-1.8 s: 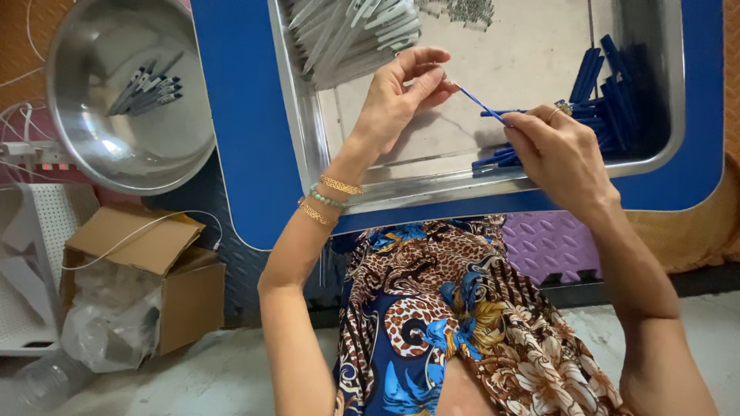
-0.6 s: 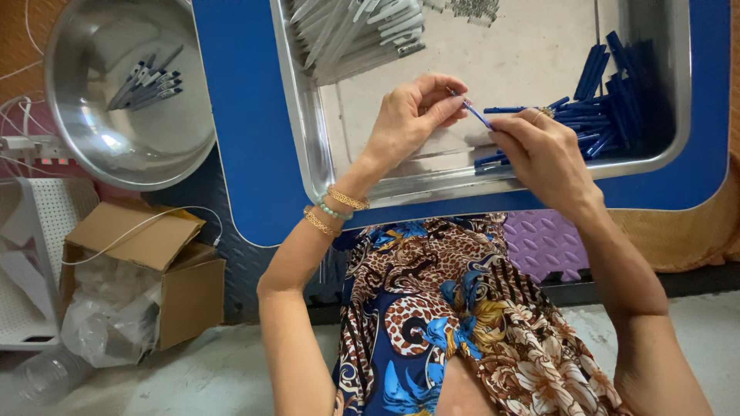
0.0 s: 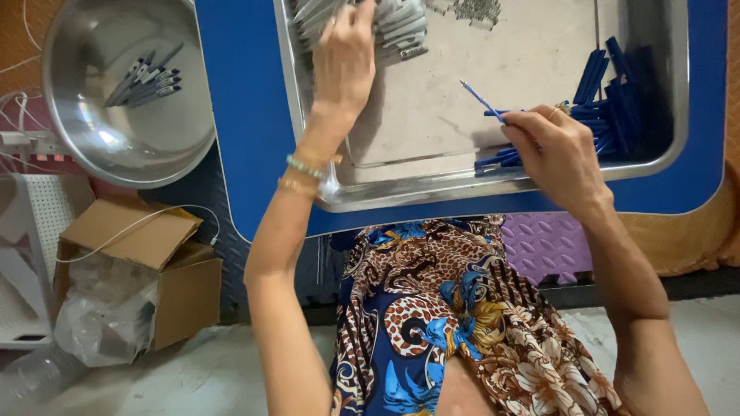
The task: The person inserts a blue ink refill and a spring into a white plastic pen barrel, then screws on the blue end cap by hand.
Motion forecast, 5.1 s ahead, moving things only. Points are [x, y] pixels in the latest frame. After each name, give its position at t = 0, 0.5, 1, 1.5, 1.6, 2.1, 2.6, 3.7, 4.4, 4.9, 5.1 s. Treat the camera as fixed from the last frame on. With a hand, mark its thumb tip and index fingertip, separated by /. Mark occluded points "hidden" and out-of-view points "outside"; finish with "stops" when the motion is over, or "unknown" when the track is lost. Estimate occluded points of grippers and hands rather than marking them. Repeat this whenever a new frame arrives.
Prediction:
blue ink refill: [496, 113] [496, 134] [480, 148] [473, 174] [466, 177] [469, 158] [476, 167] [520, 91] [519, 96] [581, 58] [607, 65]
small metal spring: [467, 87] [459, 120] hidden hidden hidden hidden hidden hidden hidden hidden hidden
white plastic pen barrel: hidden [417, 114] [428, 142] [446, 180] [441, 182] [446, 175] [453, 180] [359, 113] [394, 106] [399, 75] [433, 34]
blue pen end cap: hidden hidden hidden hidden hidden [575, 129] [511, 168] [551, 88] [595, 82] [716, 46] outside
blue pen end cap: [497, 113] [497, 113] [497, 113] [505, 113] [506, 116] [523, 96] stops
left hand: [353, 30]/outside [399, 115]/[422, 100] [418, 141]/[433, 129] [454, 193]/[454, 162] [450, 193]/[455, 165] [441, 190]/[454, 157] [455, 195]/[466, 161] [398, 117]/[396, 127] [400, 115]/[416, 85] [429, 35]/[411, 6] [365, 42]/outside
right hand: [507, 130]/[505, 117] [515, 145]/[513, 136] [536, 149]/[513, 142] [516, 122]/[514, 111] [523, 115]/[521, 111] [569, 126]/[565, 123] [495, 168]/[495, 156] [545, 90]/[552, 81] [585, 84]/[609, 73] [695, 55]/[675, 64] [715, 63]/[698, 83]

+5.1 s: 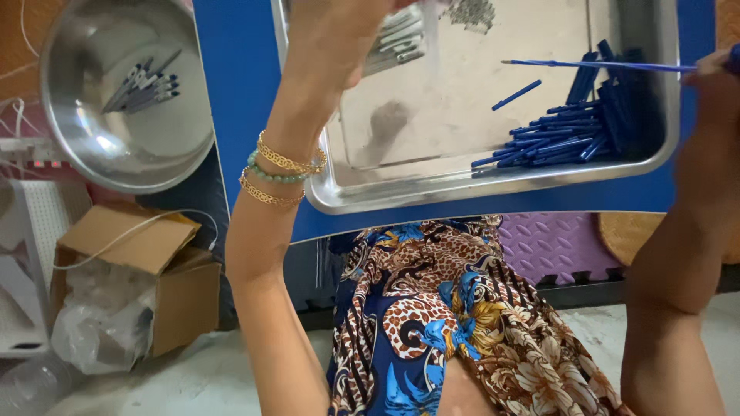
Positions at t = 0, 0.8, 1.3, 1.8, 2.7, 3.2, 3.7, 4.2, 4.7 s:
blue ink refill: [601, 65] [619, 75] [654, 90] [619, 93] [466, 111] hidden hidden hidden hidden
white plastic pen barrel: [431, 35] [469, 37] [503, 40] [502, 76] [470, 109] [460, 119] [447, 128] [440, 138] [430, 143]
blue pen end cap: [732, 57] outside outside outside [558, 109] [555, 112] [531, 113] [515, 125] [483, 134]
left hand: [364, 43]/outside outside [516, 55]/[540, 23] [512, 87]/[536, 61] [486, 126]/[501, 96] [479, 133]/[490, 108] [470, 140]/[475, 116] [465, 152]/[470, 127] [448, 153]/[452, 130]
right hand: [706, 62]/[690, 82] [718, 77]/outside [737, 137]/outside [728, 99]/outside [579, 110]/[578, 99] [550, 114]/[562, 98] [537, 108]/[560, 99] [518, 121]/[543, 115] [480, 130]/[481, 127]

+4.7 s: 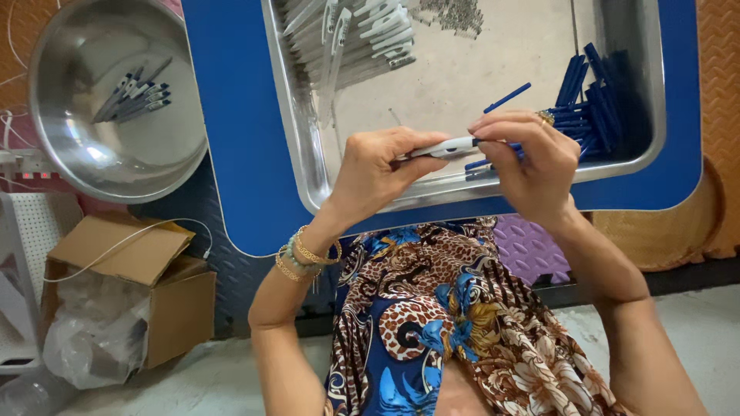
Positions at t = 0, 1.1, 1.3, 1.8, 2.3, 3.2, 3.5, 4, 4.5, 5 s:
white plastic pen barrel: [425, 150] [421, 146] [412, 149] [407, 153] [413, 156] [412, 158] [413, 154] [422, 143] [442, 119] [440, 117]
blue pen end cap: [478, 141] [485, 131] [486, 130] [486, 135] [487, 135] [480, 137] [480, 138] [481, 129] [510, 92] [509, 98]
left hand: [443, 160]/[446, 137] [440, 155]/[441, 135] [431, 161]/[432, 133] [425, 164]/[428, 141] [428, 166]/[431, 143] [425, 169]/[427, 146] [424, 163]/[429, 142] [434, 155]/[436, 131] [451, 152]/[460, 97] [440, 136]/[444, 101]
right hand: [474, 137]/[475, 134] [471, 130]/[481, 130] [515, 117]/[519, 118] [527, 118]/[530, 122] [515, 116]/[529, 133] [493, 131]/[499, 127] [491, 129]/[490, 126] [476, 125]/[483, 123] [502, 94]/[510, 84] [507, 100]/[516, 91]

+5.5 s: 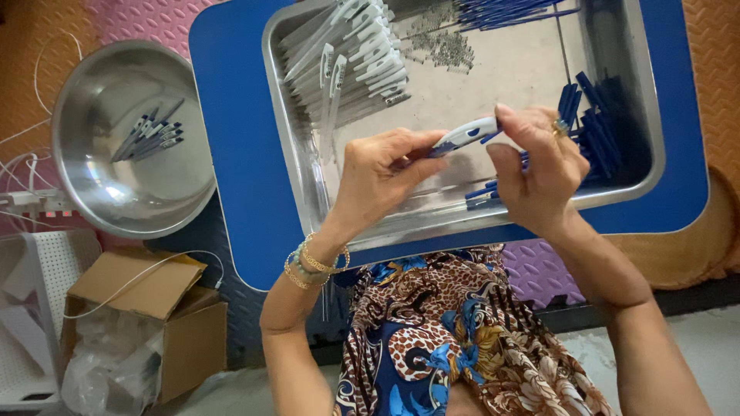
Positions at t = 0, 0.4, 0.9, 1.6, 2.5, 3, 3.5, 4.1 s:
white plastic pen barrel: [439, 147] [428, 140] [430, 144] [431, 149] [405, 175] [399, 176] [389, 184] [423, 136]
blue pen end cap: [498, 122] [467, 98] [466, 104] [473, 106] [413, 170] [408, 168] [396, 173] hidden
left hand: [446, 164]/[446, 137] [427, 134]/[448, 132] [429, 134]/[452, 141] [432, 133]/[458, 143] [404, 182]/[412, 161] [407, 184]/[406, 160] [394, 182]/[397, 161] [425, 145]/[436, 123]
right hand: [488, 142]/[496, 114] [526, 117]/[524, 84] [491, 113]/[479, 102] [480, 98]/[480, 92] [451, 145]/[444, 131] [415, 171]/[407, 160] [392, 176]/[385, 166] [440, 64]/[431, 75]

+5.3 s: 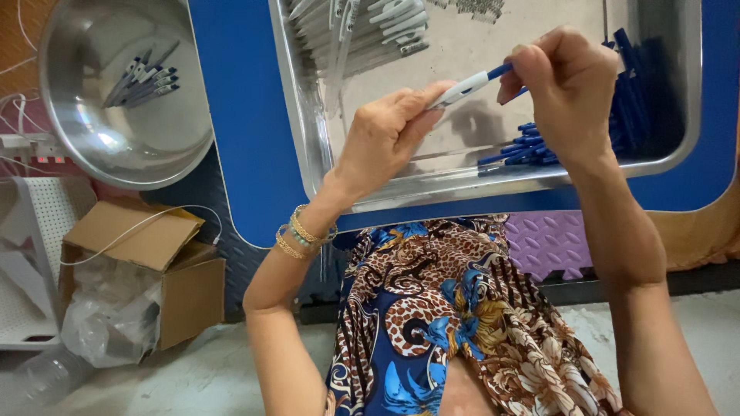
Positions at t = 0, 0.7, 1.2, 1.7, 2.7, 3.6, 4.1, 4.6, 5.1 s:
white plastic pen barrel: [439, 102] [422, 106] [423, 112] [426, 114] [429, 114] [143, 99] stops
blue pen end cap: [501, 70] [511, 80] [502, 86] [500, 98] hidden hidden hidden hidden hidden
blue ink refill: hidden hidden hidden hidden hidden hidden hidden outside [557, 42]
blue ink refill: hidden hidden hidden hidden hidden hidden hidden outside [545, 37]
left hand: [437, 116]/[448, 82] [421, 118]/[435, 93] [420, 122]/[434, 96] [423, 128]/[436, 98] [430, 133]/[435, 104] [154, 116]/[114, 96] [383, 119]/[387, 110] [402, 107]/[395, 117] [402, 115]/[423, 91]
right hand: [517, 46]/[513, 68] [563, 50]/[543, 57] [537, 67]/[522, 64] [530, 82]/[521, 82] [477, 123]/[481, 84] [534, 103]/[537, 85] outside [596, 4]/outside [583, 60]/[573, 52]

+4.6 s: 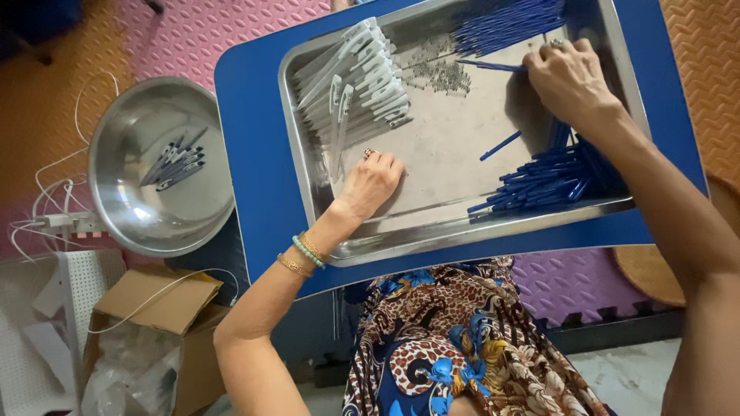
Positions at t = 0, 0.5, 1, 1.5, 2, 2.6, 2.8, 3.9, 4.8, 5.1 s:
small metal spring: hidden hidden hidden [404, 153] [413, 160] [424, 155] [433, 145] hidden hidden hidden
blue ink refill: [497, 66] [516, 105] [486, 155] [449, 175] [451, 180] [454, 178] [463, 167] [454, 160] hidden hidden
blue ink refill: [504, 68] [504, 103] [496, 114] stops
white plastic pen barrel: [340, 131] [340, 131] [340, 131] [340, 131] [340, 131] [339, 123] [344, 120] [400, 165] [378, 175] [372, 174]
left hand: [396, 166]/[391, 174] [394, 171]/[409, 151] [392, 149]/[394, 135] [395, 151]/[398, 138] [405, 157]/[406, 145] [347, 136]/[333, 122] [333, 131]/[337, 128] [398, 174]/[407, 154] [394, 182]/[388, 159] [390, 178]/[380, 159]
right hand: [545, 75]/[531, 56] [540, 117]/[532, 112] [503, 167]/[494, 158] [468, 188]/[462, 178] [465, 187]/[457, 182] [464, 187]/[462, 180] [474, 177]/[470, 168] [488, 165]/[466, 154] [460, 153]/[448, 144] [439, 176]/[432, 177]

